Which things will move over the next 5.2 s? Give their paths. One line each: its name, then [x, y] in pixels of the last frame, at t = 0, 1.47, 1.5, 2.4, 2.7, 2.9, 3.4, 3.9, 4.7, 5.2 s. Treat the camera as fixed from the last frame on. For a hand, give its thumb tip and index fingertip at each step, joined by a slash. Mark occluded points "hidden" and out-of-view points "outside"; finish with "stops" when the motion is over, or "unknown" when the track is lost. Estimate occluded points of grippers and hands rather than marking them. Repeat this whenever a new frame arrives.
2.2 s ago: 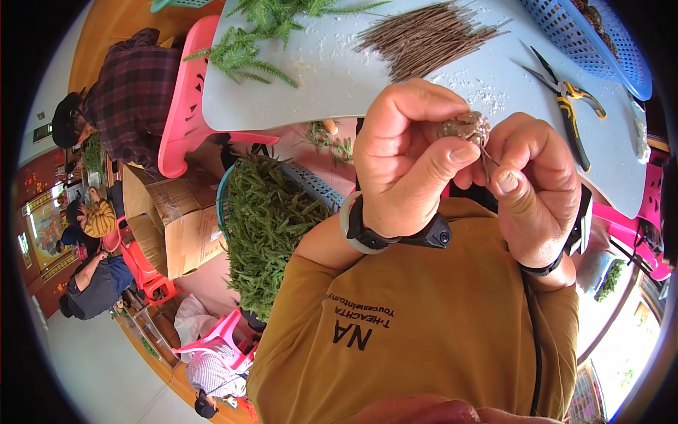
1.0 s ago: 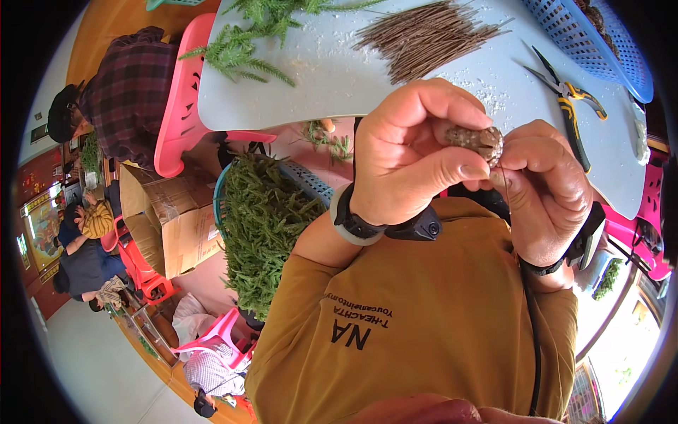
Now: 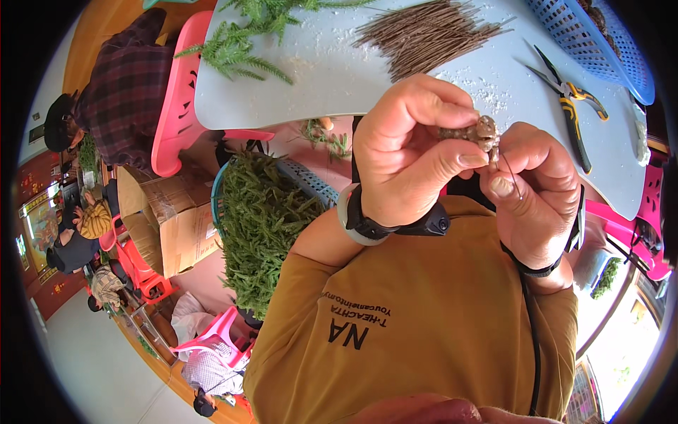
small brown pine cone: [474, 134] [476, 148] [476, 149] [476, 148] [475, 145] [479, 144] [476, 140] [469, 132] [470, 126] [484, 131]
thin brown wire: [510, 173] [504, 188] [505, 189] [506, 197] [499, 184] [501, 186] [500, 181] [489, 168] [488, 155] [505, 156]
left hand: [477, 158]/[460, 120] [478, 166]/[478, 124] [477, 167]/[477, 125] [483, 167]/[482, 117] [481, 166]/[481, 118] [482, 165]/[488, 124] [472, 149]/[488, 121] [468, 150]/[475, 109] [445, 133]/[470, 101] [467, 123]/[490, 110]
right hand: [491, 182]/[503, 174] [499, 204]/[508, 190] [500, 204]/[508, 189] [501, 201]/[510, 182] [488, 192]/[501, 192] [483, 192]/[499, 198] [485, 186]/[496, 196] [472, 189]/[488, 198] [474, 166]/[489, 179] [500, 154]/[517, 168]

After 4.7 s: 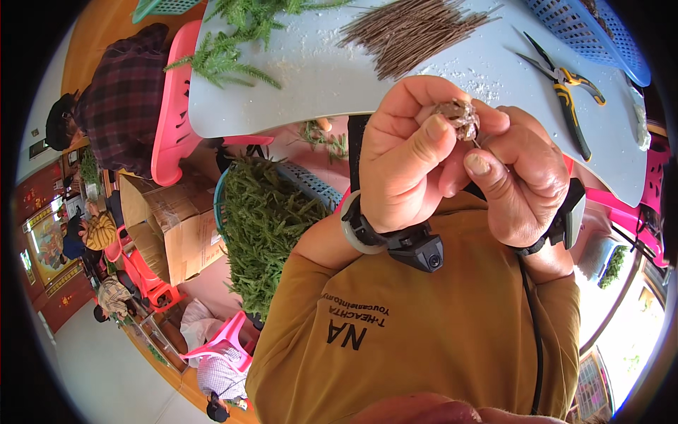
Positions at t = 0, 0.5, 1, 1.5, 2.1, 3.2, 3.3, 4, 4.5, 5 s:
small brown pine cone: [457, 118] [473, 123] [478, 130] [473, 130] [474, 129] [469, 126] [470, 129] [468, 125] [463, 119] [458, 122]
thin brown wire: [479, 147] [497, 147] [495, 151] [488, 160] [499, 156] [491, 153] [491, 155] [490, 162] [498, 157] [504, 160]
left hand: [431, 127]/[456, 92] [453, 115]/[479, 100] [445, 105]/[485, 113] [449, 118]/[477, 110] [459, 132]/[475, 108] [432, 110]/[469, 100] [434, 111]/[470, 101] [441, 123]/[465, 97] [457, 130]/[464, 94] [454, 139]/[452, 95]
right hand: [465, 160]/[481, 172] [492, 145]/[511, 159] [494, 154]/[510, 157] [481, 162]/[494, 176] [500, 174]/[521, 157] [490, 166]/[500, 168] [495, 171]/[502, 171] [509, 176]/[499, 164] [509, 168]/[508, 180] [527, 167]/[517, 178]

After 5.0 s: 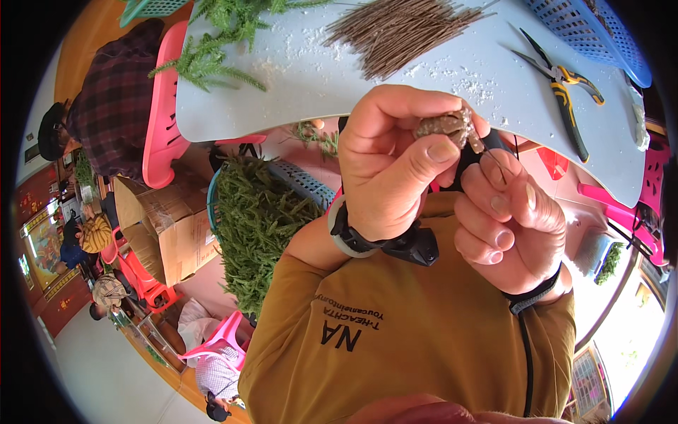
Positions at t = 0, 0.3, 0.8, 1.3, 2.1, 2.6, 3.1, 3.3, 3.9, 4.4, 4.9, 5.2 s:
small brown pine cone: [448, 126] [447, 129] [451, 132] [460, 126] [448, 122] [457, 121] [453, 119] [452, 124] [445, 115] [466, 125] stops
thin brown wire: [497, 165] [491, 165] [488, 166] [491, 158] [482, 159] [473, 157] [470, 159] [474, 152] [467, 145] [460, 159] [469, 150] [464, 158]
left hand: [443, 145]/[442, 97] [446, 149]/[442, 99] [449, 152]/[446, 100] [446, 135]/[459, 98] [437, 135]/[446, 96] [440, 125]/[458, 93] [452, 133]/[454, 96] [458, 137]/[451, 99] [444, 123]/[442, 94] [437, 105]/[473, 107] [431, 100]/[471, 103] [432, 106]/[472, 105]
right hand: [521, 174]/[511, 185] [508, 187]/[499, 182] [479, 205]/[494, 195] [487, 185]/[502, 183] [479, 183]/[491, 173] [475, 167]/[476, 168] [477, 179]/[487, 160] [468, 169]/[478, 155] [467, 161]/[472, 161] [481, 156]/[485, 158] [471, 153]/[483, 153] [477, 158]/[486, 156]

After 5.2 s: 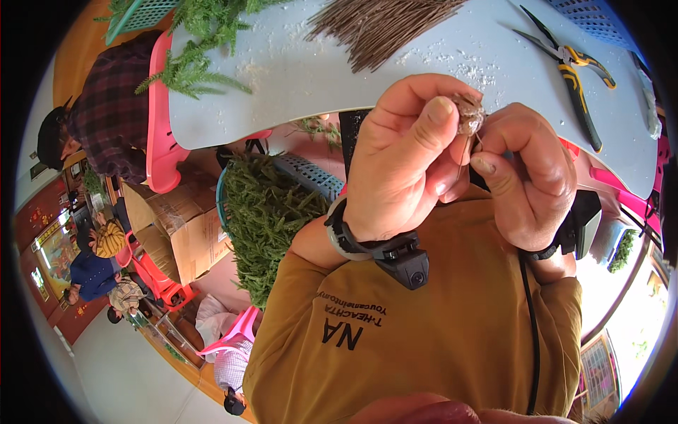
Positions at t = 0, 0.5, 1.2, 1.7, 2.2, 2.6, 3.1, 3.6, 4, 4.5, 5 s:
small brown pine cone: [467, 112] [464, 117] [460, 111] [455, 106] [458, 107] [459, 106] [470, 126] stops
thin brown wire: [464, 152] [462, 156] [460, 163] [463, 151] [465, 154] [466, 157] [469, 162] [472, 167] [474, 171] [472, 169] [485, 170]
left hand: [423, 97]/[470, 93] [481, 137]/[482, 95] [450, 116]/[474, 95] [452, 118]/[464, 79] [462, 123]/[467, 88] [461, 124]/[465, 82] [479, 153]/[479, 101] [476, 151]/[485, 97] [471, 145]/[486, 97] [470, 140]/[483, 98] [462, 130]/[485, 105]
right hand: [478, 151]/[488, 149] [479, 160]/[488, 161] [468, 141]/[479, 139] [458, 143]/[467, 144] [461, 136]/[469, 137] [469, 150]/[475, 143] [489, 161]/[492, 137] [505, 160]/[507, 143] [509, 160]/[502, 143] [480, 167]/[484, 147] [482, 160]/[492, 165]

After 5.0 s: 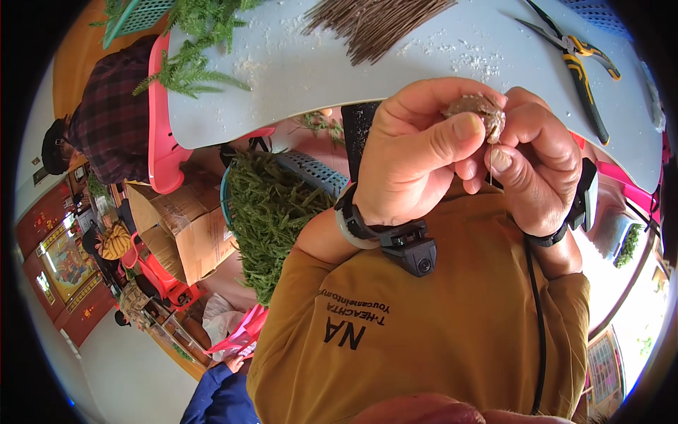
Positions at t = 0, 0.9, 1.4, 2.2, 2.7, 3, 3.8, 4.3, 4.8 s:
small brown pine cone: [478, 116] [479, 113] [477, 110] [479, 113] [483, 123] [489, 129] [493, 128] [496, 137] [498, 135]
thin brown wire: [490, 164] [489, 157] [488, 153] [475, 155] [483, 165] [493, 170] [501, 169] [502, 178] [505, 178]
left hand: [466, 123]/[490, 97] [456, 111]/[468, 92] [457, 114]/[463, 89] [428, 93]/[472, 90] [434, 92]/[480, 98] [452, 95]/[488, 97] [462, 107]/[490, 100] [466, 122]/[499, 113] [462, 116]/[500, 121]

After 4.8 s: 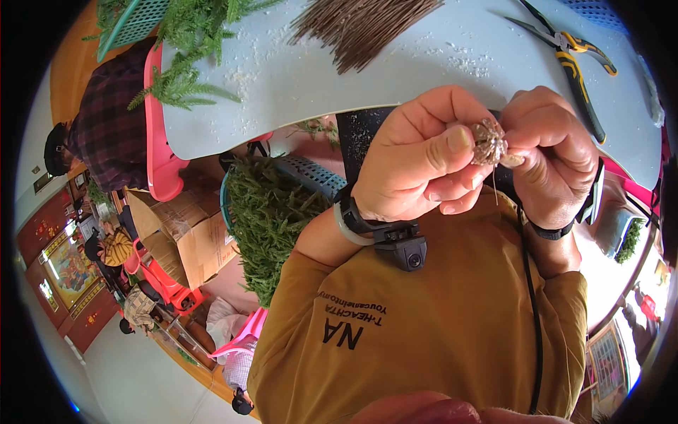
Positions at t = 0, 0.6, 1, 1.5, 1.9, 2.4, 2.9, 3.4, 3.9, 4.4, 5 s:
small brown pine cone: [486, 142] [479, 137] [476, 131] [466, 118] [469, 123] [468, 124] [473, 134] [478, 139] [461, 170] [458, 180] [460, 176]
thin brown wire: [495, 184] [497, 167] [487, 165] [480, 156] [479, 161] [483, 159] [490, 108] [499, 119] [480, 150] hidden hidden
left hand: [447, 125]/[489, 126] [461, 147]/[479, 113] [470, 154]/[470, 100] [466, 146]/[467, 93] [471, 150]/[465, 98] [472, 152]/[464, 101] [477, 161]/[463, 114] [481, 176]/[471, 111] [448, 142]/[462, 135] [457, 151]/[462, 153] [467, 139]/[472, 141]
right hand: [500, 158]/[510, 148] [505, 187]/[516, 163] [493, 208]/[504, 175] [491, 188]/[497, 136] [491, 190]/[490, 135] [501, 194]/[492, 129] [506, 163]/[488, 120] [500, 157]/[500, 131] [482, 178]/[486, 161] [475, 185]/[483, 171] [474, 177]/[489, 170]

